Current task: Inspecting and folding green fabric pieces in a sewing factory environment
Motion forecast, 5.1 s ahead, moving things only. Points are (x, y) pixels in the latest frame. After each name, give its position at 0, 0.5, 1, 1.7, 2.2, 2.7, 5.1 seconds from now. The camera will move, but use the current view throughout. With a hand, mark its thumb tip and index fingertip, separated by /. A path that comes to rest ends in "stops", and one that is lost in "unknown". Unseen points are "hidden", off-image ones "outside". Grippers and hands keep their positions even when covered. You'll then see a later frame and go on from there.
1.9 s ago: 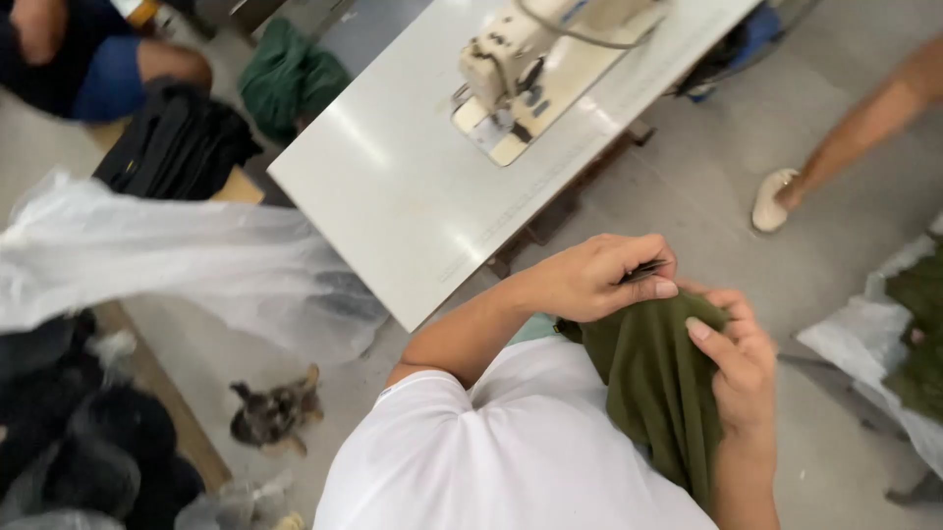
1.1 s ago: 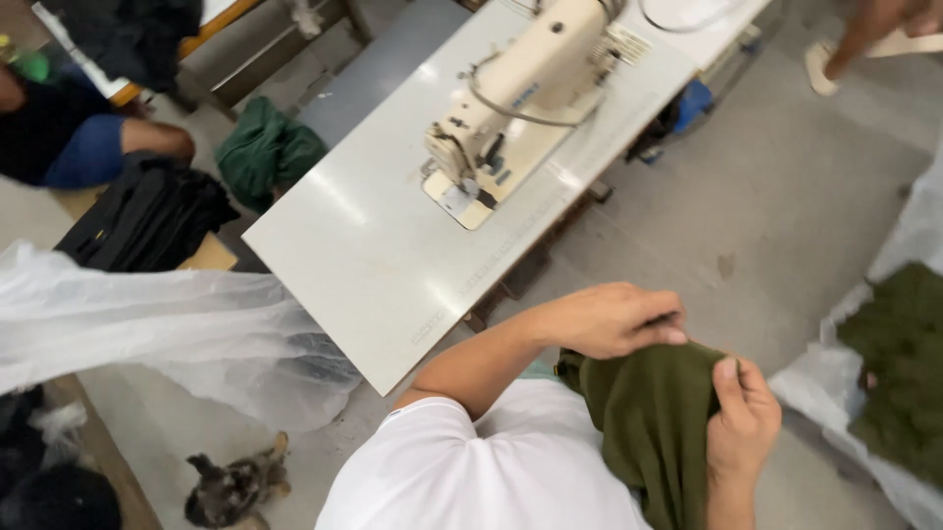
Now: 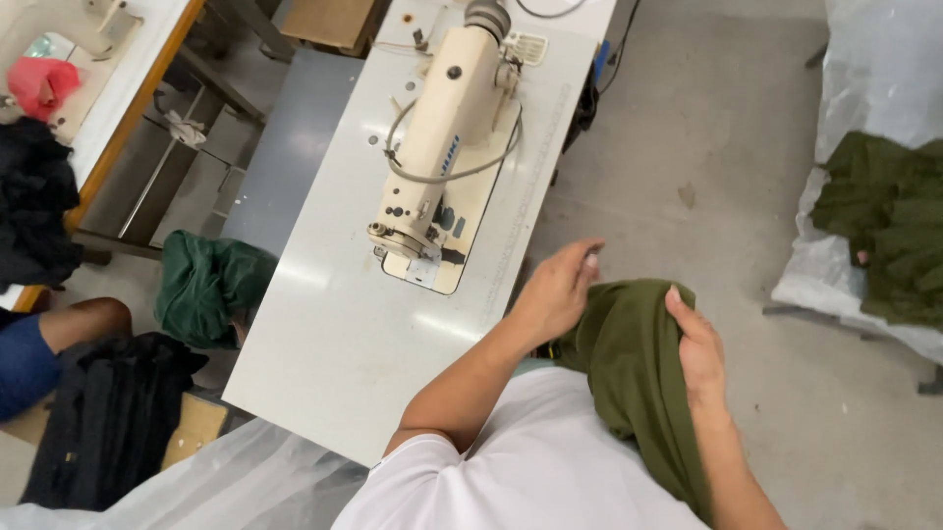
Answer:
olive green fabric piece: (637, 353) (658, 391) (730, 449) outside outside outside outside
small thread snips: (591, 256) (662, 332) (769, 403) outside outside outside hidden
left hand: (593, 261)/(600, 244) (663, 341)/(667, 293) (759, 417)/(785, 369) outside outside outside unknown
right hand: (674, 292)/(648, 302) (700, 321)/(679, 313) (796, 408)/(780, 396) outside outside outside outside

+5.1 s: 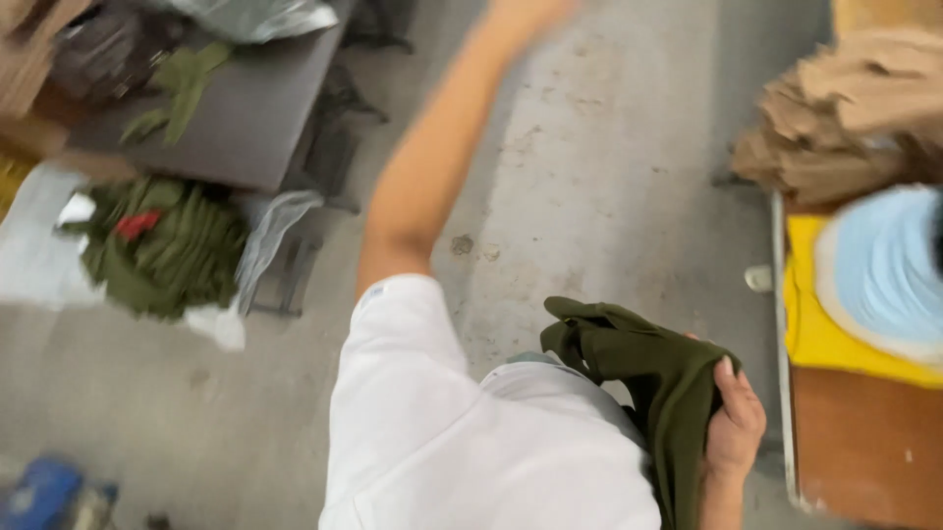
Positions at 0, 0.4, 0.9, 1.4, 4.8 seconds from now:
olive green fabric piece: (666, 383) (675, 412) (689, 424) (728, 438) hidden
small thread snips: hidden (653, 319) (688, 376) (712, 395) outside
right hand: (723, 361)/(700, 346) (727, 395)/(708, 385) (732, 435)/(734, 420) (788, 454)/(784, 443) unknown

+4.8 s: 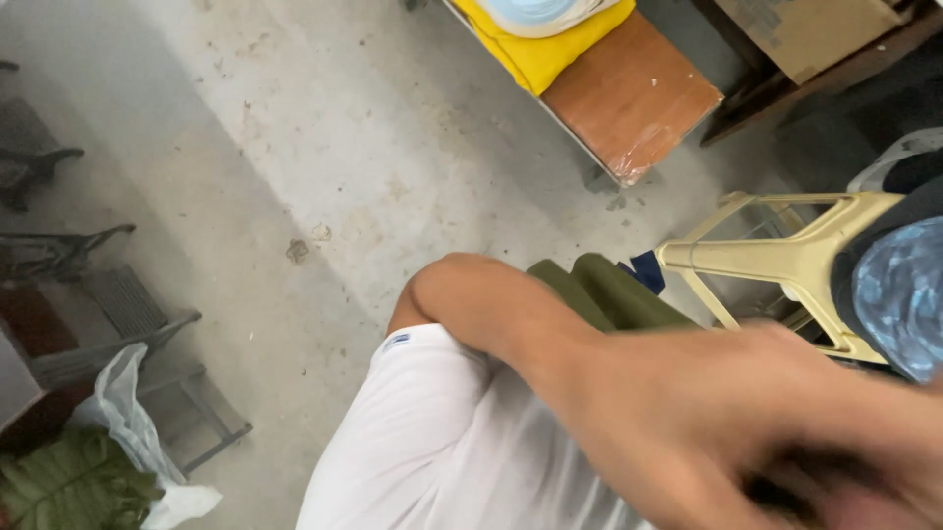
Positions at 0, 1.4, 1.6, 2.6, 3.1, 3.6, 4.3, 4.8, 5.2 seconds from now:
olive green fabric piece: hidden (602, 265) (586, 276) (586, 275) (583, 273) (582, 268) (591, 264) (588, 259) (515, 261)
small thread snips: (803, 486) (609, 196) (623, 215) (629, 206) (627, 201) (619, 197) (601, 180) (540, 147) (437, 189)
left hand: (809, 509)/(832, 442) (602, 207)/(630, 169) (608, 235)/(638, 172) (613, 231)/(636, 176) (614, 225)/(632, 171) (614, 213)/(631, 159) (610, 198)/(632, 146) (572, 165)/(569, 148) (467, 189)/(467, 179)

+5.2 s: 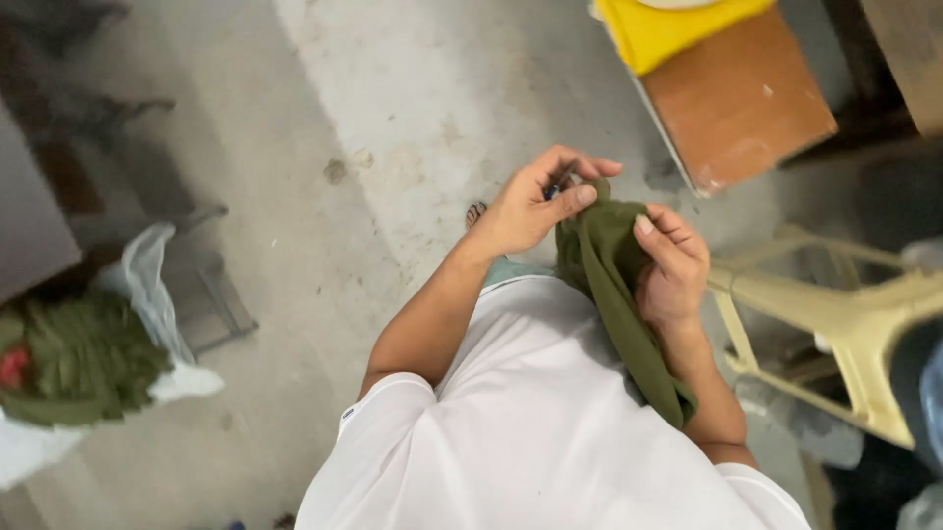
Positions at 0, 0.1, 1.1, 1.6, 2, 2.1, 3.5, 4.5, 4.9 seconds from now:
olive green fabric piece: (611, 272) (571, 265) (42, 129) outside outside outside outside outside outside
small thread snips: (558, 180) (513, 194) (66, 201) outside outside outside outside outside outside
left hand: (593, 190)/(594, 177) (535, 207)/(544, 196) (58, 182)/(59, 175) outside outside outside outside outside outside
right hand: (643, 223)/(630, 207) (601, 203)/(586, 194) outside outside outside outside outside outside outside

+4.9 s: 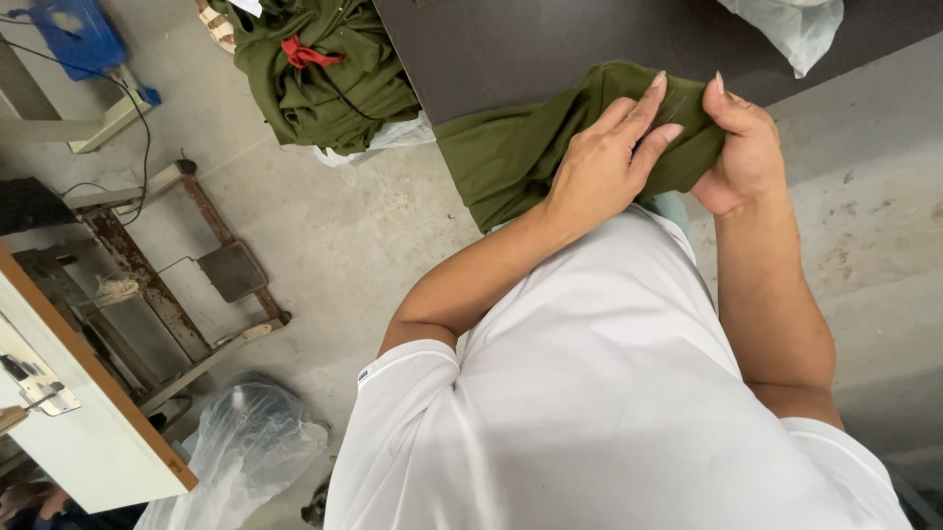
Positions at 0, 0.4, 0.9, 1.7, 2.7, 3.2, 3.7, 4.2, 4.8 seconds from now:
olive green fabric piece: (548, 144) (549, 145) (546, 144) (544, 142) (527, 145) (523, 150) (511, 175) (517, 183) (515, 191)
small thread snips: (657, 122) (660, 119) (658, 121) (649, 114) (641, 109) (630, 111) (607, 107) (568, 90) (562, 116)
left hand: (669, 136)/(660, 77) (669, 137)/(660, 78) (667, 135)/(657, 76) (661, 129)/(651, 72) (654, 116)/(649, 62) (647, 120)/(643, 68) (628, 103)/(614, 56) (581, 90)/(566, 48) (579, 106)/(573, 101)
right hand: (711, 79)/(684, 101) (713, 81)/(674, 96) (710, 81)/(667, 95) (702, 81)/(659, 97) (682, 93)/(668, 111) (670, 99)/(658, 88) (655, 70)/(640, 71) (587, 33)/(599, 19) (570, 43)/(576, 35)

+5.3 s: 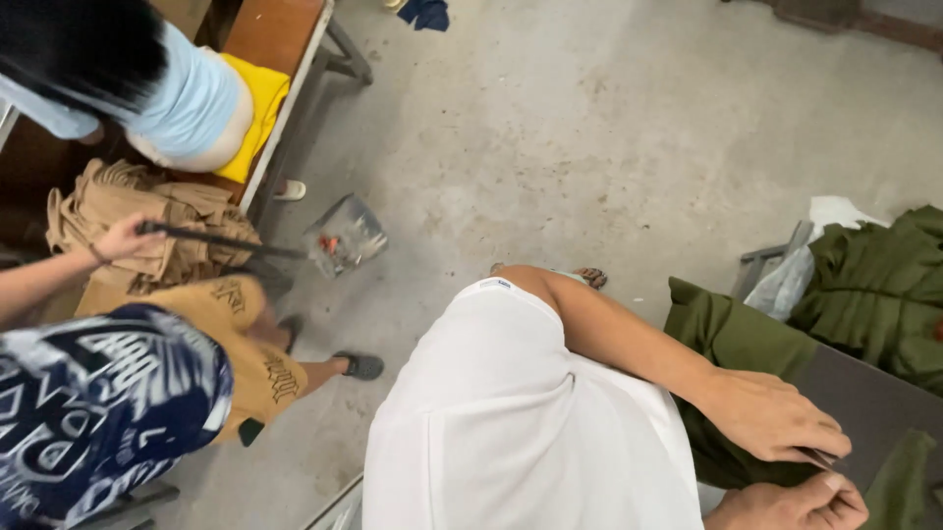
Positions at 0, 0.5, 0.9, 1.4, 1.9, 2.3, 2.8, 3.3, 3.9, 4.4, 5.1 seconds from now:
olive green fabric piece: (729, 353) (732, 355) (732, 356) (739, 359) (736, 352) (735, 344) (695, 270) (647, 136) outside outside outside
small thread snips: (813, 456) (815, 459) (817, 453) (809, 458) (788, 449) (791, 419) (737, 209) (664, 65) outside outside outside
left hand: (820, 464)/(822, 456) (818, 470)/(813, 461) (822, 475)/(828, 463) (813, 482)/(817, 466) (789, 458)/(791, 443) (797, 435)/(794, 429) (744, 218)/(749, 225) (673, 63)/(676, 73) outside outside outside
right hand: (842, 468)/(821, 478) (813, 460)/(823, 476) (824, 459)/(821, 484) (813, 464)/(808, 482) (789, 459)/(794, 467) (822, 444)/(814, 460) (780, 236)/(770, 253) (709, 83)/(715, 102) outside outside outside

